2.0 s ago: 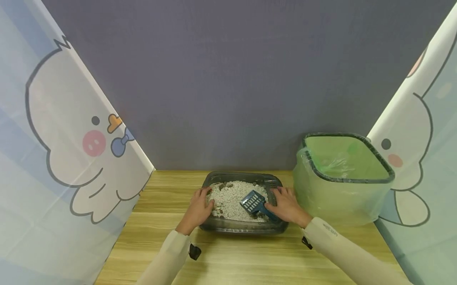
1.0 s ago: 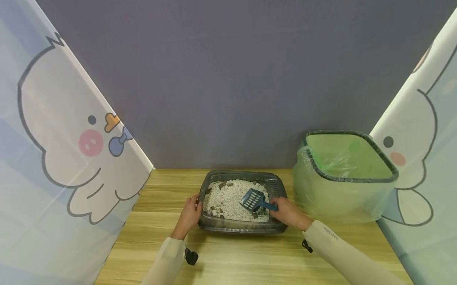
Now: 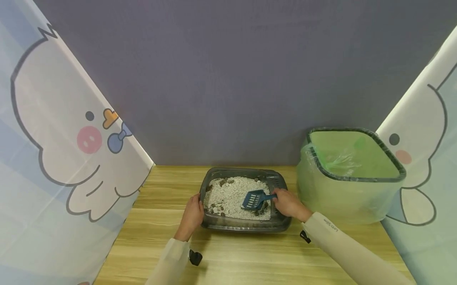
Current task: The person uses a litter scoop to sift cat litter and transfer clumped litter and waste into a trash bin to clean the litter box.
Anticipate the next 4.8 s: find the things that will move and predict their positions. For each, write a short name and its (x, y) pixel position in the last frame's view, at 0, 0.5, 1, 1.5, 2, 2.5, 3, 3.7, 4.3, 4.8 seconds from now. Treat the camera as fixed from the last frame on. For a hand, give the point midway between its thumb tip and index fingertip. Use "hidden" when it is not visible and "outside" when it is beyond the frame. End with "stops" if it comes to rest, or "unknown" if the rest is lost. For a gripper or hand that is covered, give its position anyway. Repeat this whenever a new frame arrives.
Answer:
blue slotted litter scoop: (258, 199) (258, 205) (254, 208) (243, 205) (236, 203) (235, 202) (234, 200) (238, 190) (244, 184) (249, 184)
right hand: (273, 199) (271, 201) (266, 210) (253, 210) (245, 209) (246, 207) (250, 205) (258, 201) (265, 197) (269, 197)

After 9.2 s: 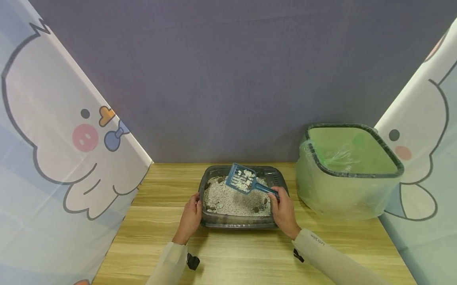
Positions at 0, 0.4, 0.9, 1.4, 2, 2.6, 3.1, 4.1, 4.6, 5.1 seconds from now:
blue slotted litter scoop: (249, 182) (248, 184) (248, 181) (256, 162) (305, 127) (363, 144) (372, 141) (274, 183) (254, 205) (239, 207)
right hand: (271, 195) (272, 195) (273, 192) (284, 171) (344, 135) (401, 142) (407, 143) (294, 187) (262, 202) (249, 208)

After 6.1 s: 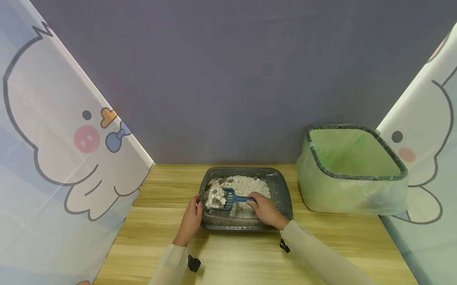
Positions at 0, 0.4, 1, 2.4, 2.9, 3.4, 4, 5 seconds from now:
blue slotted litter scoop: (229, 199) (240, 191) (245, 191) (246, 191) (243, 189) (249, 186) (251, 182) (254, 183)
right hand: (247, 206) (258, 203) (264, 202) (265, 202) (265, 202) (270, 196) (273, 192) (274, 193)

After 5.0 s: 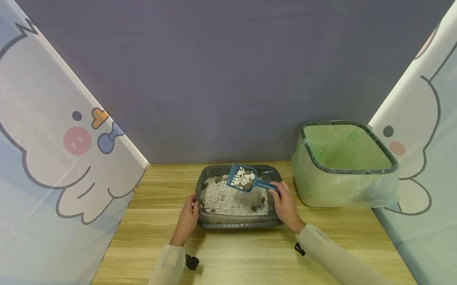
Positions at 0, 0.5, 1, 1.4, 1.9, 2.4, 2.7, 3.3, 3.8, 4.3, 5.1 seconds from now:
blue slotted litter scoop: (250, 180) (254, 161) (293, 132) (350, 129) (354, 148) (359, 138) (356, 135) (280, 170) (258, 193) (252, 185) (235, 183)
right hand: (270, 190) (280, 170) (328, 141) (391, 135) (385, 148) (395, 143) (389, 142) (308, 172) (268, 193) (262, 185) (245, 185)

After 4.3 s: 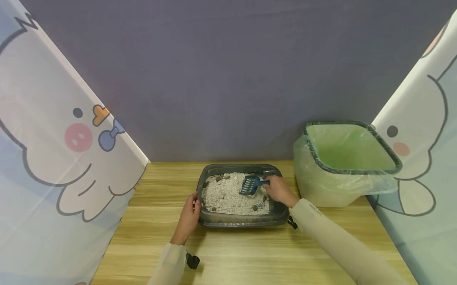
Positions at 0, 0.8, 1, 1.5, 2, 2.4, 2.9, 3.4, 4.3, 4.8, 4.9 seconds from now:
blue slotted litter scoop: (253, 184) (237, 182) (236, 183) (226, 182) (224, 188) (230, 184) (237, 182) (241, 182) (240, 180) stops
right hand: (264, 184) (247, 184) (245, 185) (235, 183) (238, 193) (248, 190) (254, 191) (258, 190) (260, 191) stops

